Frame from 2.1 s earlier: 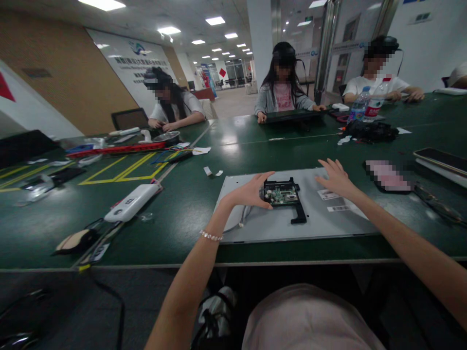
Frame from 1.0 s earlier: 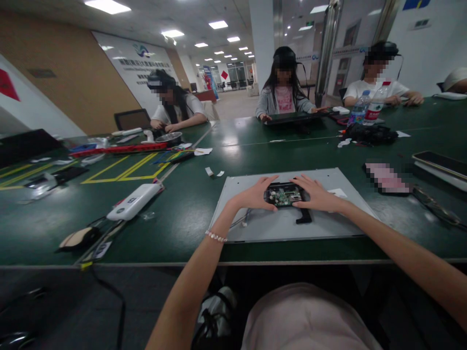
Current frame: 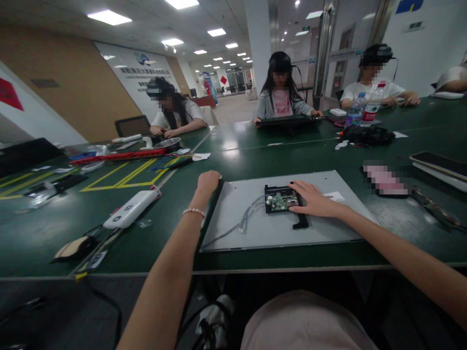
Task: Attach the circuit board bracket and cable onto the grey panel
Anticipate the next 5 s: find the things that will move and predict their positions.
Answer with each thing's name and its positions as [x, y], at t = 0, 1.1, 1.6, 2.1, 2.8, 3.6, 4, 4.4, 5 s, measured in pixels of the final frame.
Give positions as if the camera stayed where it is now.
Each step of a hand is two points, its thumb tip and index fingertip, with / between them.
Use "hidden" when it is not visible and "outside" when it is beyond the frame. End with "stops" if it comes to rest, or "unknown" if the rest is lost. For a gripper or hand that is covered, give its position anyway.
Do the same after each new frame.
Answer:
pale tape strip: [204, 178] [204, 178] [204, 178] [204, 178] [204, 178] [204, 178] [212, 184] [224, 193] [250, 211]

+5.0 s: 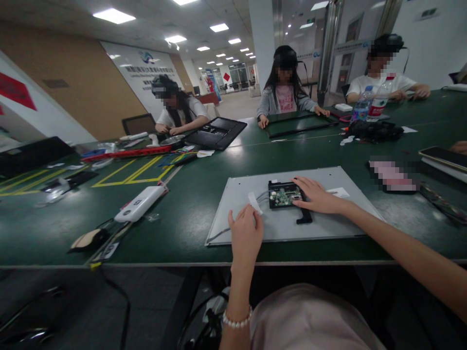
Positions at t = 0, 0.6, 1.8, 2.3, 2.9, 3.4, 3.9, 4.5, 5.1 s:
grey metal panel: [294, 205] [294, 205] [294, 205] [294, 205] [294, 205] [286, 205] [284, 205] [279, 205] [265, 205]
black circuit board bracket: [286, 195] [285, 196] [285, 196] [219, 195] stops
pale tape strip: [255, 203] [251, 203] hidden [253, 207] [188, 204] stops
left hand: [255, 215]/[260, 215] [255, 210]/[260, 207] [259, 212]/[257, 205] [257, 210]/[256, 202] [228, 220]/[221, 209] [224, 219]/[219, 208] [283, 221]/[282, 202] [325, 238]/[323, 221] [308, 228]/[308, 223]
right hand: [295, 203]/[291, 180] [295, 203]/[290, 180] [294, 203]/[290, 181] [304, 186]/[301, 166] unknown

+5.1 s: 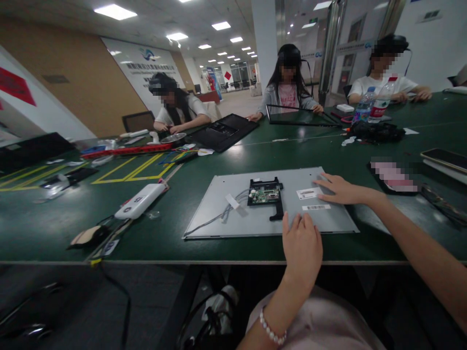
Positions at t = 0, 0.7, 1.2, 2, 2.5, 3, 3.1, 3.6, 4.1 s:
grey metal panel: [270, 203] [253, 201] [243, 201] [235, 200] [233, 200] [228, 200] stops
black circuit board bracket: [265, 194] [265, 194] [265, 194] [265, 194] [265, 194] [265, 194] [265, 194] [222, 192] [216, 186]
left hand: [313, 227]/[313, 222] [290, 227]/[289, 219] [275, 226]/[275, 216] [262, 224]/[263, 215] [260, 223]/[261, 215] [254, 222]/[255, 212] [252, 221]/[254, 212] [232, 214]/[229, 204] [222, 201]/[224, 196]
right hand: [320, 197]/[314, 182] [318, 214]/[305, 189] [311, 217]/[296, 194] [302, 219]/[288, 200] [301, 219]/[287, 200] [296, 215]/[283, 196] [291, 214]/[278, 197] [273, 224]/[261, 207] [272, 222]/[261, 208]

